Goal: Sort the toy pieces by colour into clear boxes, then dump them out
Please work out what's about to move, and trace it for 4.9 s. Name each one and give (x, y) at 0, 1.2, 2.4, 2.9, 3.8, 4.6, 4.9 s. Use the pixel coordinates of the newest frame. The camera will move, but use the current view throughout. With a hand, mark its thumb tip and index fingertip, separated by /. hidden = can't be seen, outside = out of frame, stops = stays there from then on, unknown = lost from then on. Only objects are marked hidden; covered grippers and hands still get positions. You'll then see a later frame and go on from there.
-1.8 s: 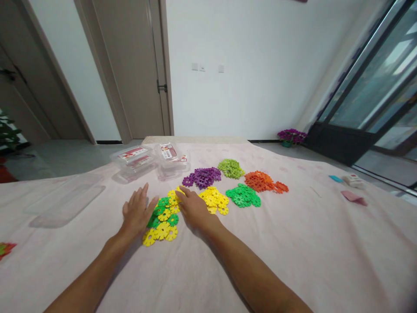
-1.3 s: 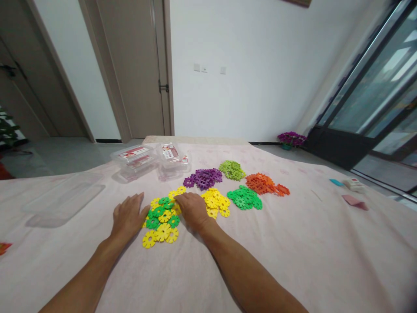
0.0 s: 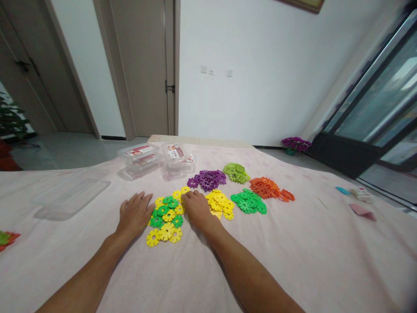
green flower discs: (171, 202) (171, 202) (172, 204) (210, 185) hidden hidden hidden
yellow flower disc: hidden (180, 209) (180, 209) (180, 209) (180, 209) (176, 202) (199, 195)
right hand: (186, 203)/(184, 202) (202, 196)/(193, 193) (179, 204)/(175, 197) (216, 183)/(210, 180) (190, 209)/(182, 202) (182, 204)/(177, 198) (206, 193)/(199, 190)

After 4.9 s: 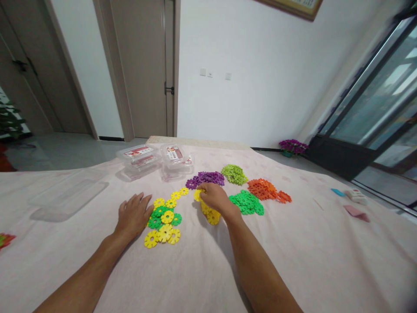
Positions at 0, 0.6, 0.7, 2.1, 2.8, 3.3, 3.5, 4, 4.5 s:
yellow flower discs: (180, 193) (180, 193) (177, 194) (185, 194) (200, 188) hidden hidden hidden hidden
green flower disc: (176, 219) (176, 219) (176, 219) (176, 219) (176, 219) (176, 219) (176, 218) (179, 204) (166, 211)
right hand: (205, 194)/(198, 191) (184, 204)/(176, 194) (182, 204)/(175, 193) (186, 194)/(186, 190) (203, 193)/(201, 190) (187, 214)/(183, 207) (175, 227)/(176, 213) (183, 207)/(180, 202) (169, 215)/(171, 207)

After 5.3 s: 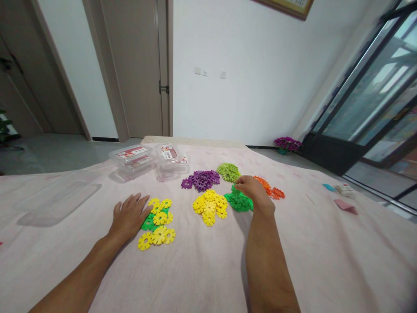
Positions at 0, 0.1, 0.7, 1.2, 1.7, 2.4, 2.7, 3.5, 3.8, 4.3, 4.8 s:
yellow flower disc: (160, 218) (160, 218) (160, 218) (158, 220) (171, 200) hidden hidden hidden hidden hidden hidden
yellow flower disc: (167, 203) (167, 203) (167, 203) (167, 203) (167, 203) (167, 203) (168, 205) (198, 189) hidden hidden hidden
right hand: (239, 188)/(236, 187) (242, 185)/(240, 185) (174, 216)/(169, 211) (165, 222)/(157, 217) (175, 200)/(172, 199) (189, 195)/(185, 194) (172, 209)/(165, 203) (202, 187)/(195, 186) (211, 187)/(205, 187) (165, 222)/(163, 208) (162, 224)/(163, 210)

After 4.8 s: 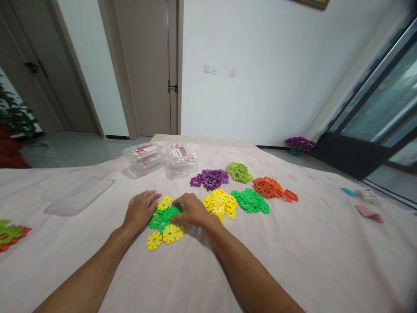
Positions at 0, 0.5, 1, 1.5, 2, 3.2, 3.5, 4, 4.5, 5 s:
green flower discs: (171, 213) (171, 207) (200, 188) (237, 188) hidden hidden hidden hidden hidden hidden
green flower disc: (179, 204) (179, 204) (179, 204) (179, 204) (179, 204) (206, 187) (243, 187) hidden hidden hidden
green flower discs: hidden hidden (162, 223) (162, 223) (162, 223) (162, 223) (162, 223) (162, 223) (168, 213) (170, 212)
left hand: (156, 200)/(160, 196) (156, 200)/(160, 196) (156, 200)/(160, 197) (156, 200)/(160, 196) (156, 201)/(159, 196) (157, 201)/(159, 196) (158, 201)/(160, 196) (155, 196)/(158, 192) (152, 194)/(154, 189) (153, 197)/(157, 193)
right hand: (172, 220)/(172, 206) (173, 212)/(176, 205) (201, 191)/(206, 193) (240, 191)/(242, 194) (236, 182)/(235, 181) (207, 187)/(200, 184) (247, 186)/(240, 182) (172, 235)/(166, 206) (160, 224)/(162, 204) (171, 220)/(172, 212)

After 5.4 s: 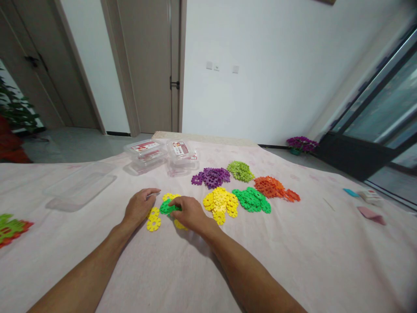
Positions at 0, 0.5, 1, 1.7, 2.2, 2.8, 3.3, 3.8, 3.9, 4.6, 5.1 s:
green flower discs: (172, 206) (199, 188) hidden hidden hidden hidden hidden hidden hidden hidden hidden
green flower discs: (164, 209) (164, 209) (164, 209) (166, 208) (167, 209) (167, 209) (168, 208) (168, 209) (168, 209) (241, 187) hidden
left hand: (155, 195)/(159, 191) (155, 196)/(159, 192) (156, 196)/(160, 193) (164, 201)/(163, 195) (161, 198)/(163, 194) stops
right hand: (173, 214)/(168, 207) (200, 189)/(196, 184) (246, 182)/(243, 180) (169, 213)/(167, 206) (168, 214)/(172, 205) (168, 213)/(173, 209) (168, 213)/(170, 204) (170, 215)/(172, 206) (170, 214)/(171, 207) (245, 190)/(245, 188) (212, 193)/(208, 187)

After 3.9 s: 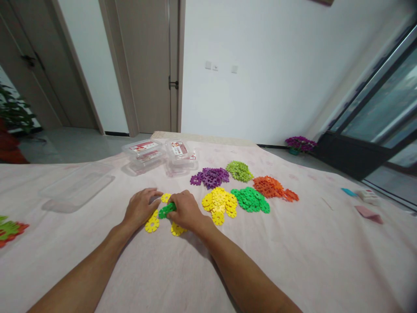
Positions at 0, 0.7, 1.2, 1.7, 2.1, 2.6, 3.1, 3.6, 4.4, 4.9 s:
green flower discs: (167, 210) (240, 187) hidden hidden hidden hidden hidden hidden hidden hidden
yellow flower discs: (177, 230) (177, 230) (177, 230) (177, 227) (174, 221) (213, 194) hidden hidden hidden hidden
yellow flower disc: (188, 224) (188, 224) (188, 224) (188, 224) (188, 224) (188, 224) (188, 224) (183, 211) (183, 198) hidden
yellow flower disc: (167, 198) (167, 198) (167, 198) (167, 198) (167, 198) (167, 198) (167, 198) (170, 204) (167, 210) (167, 210)
right hand: (169, 214)/(170, 207) (244, 191)/(244, 188) (211, 193)/(207, 187) (179, 233)/(177, 209) (176, 227)/(176, 215) (214, 193)/(212, 187) (189, 223)/(188, 211) (183, 216)/(181, 204) (187, 199)/(186, 195) (209, 187)/(205, 184)

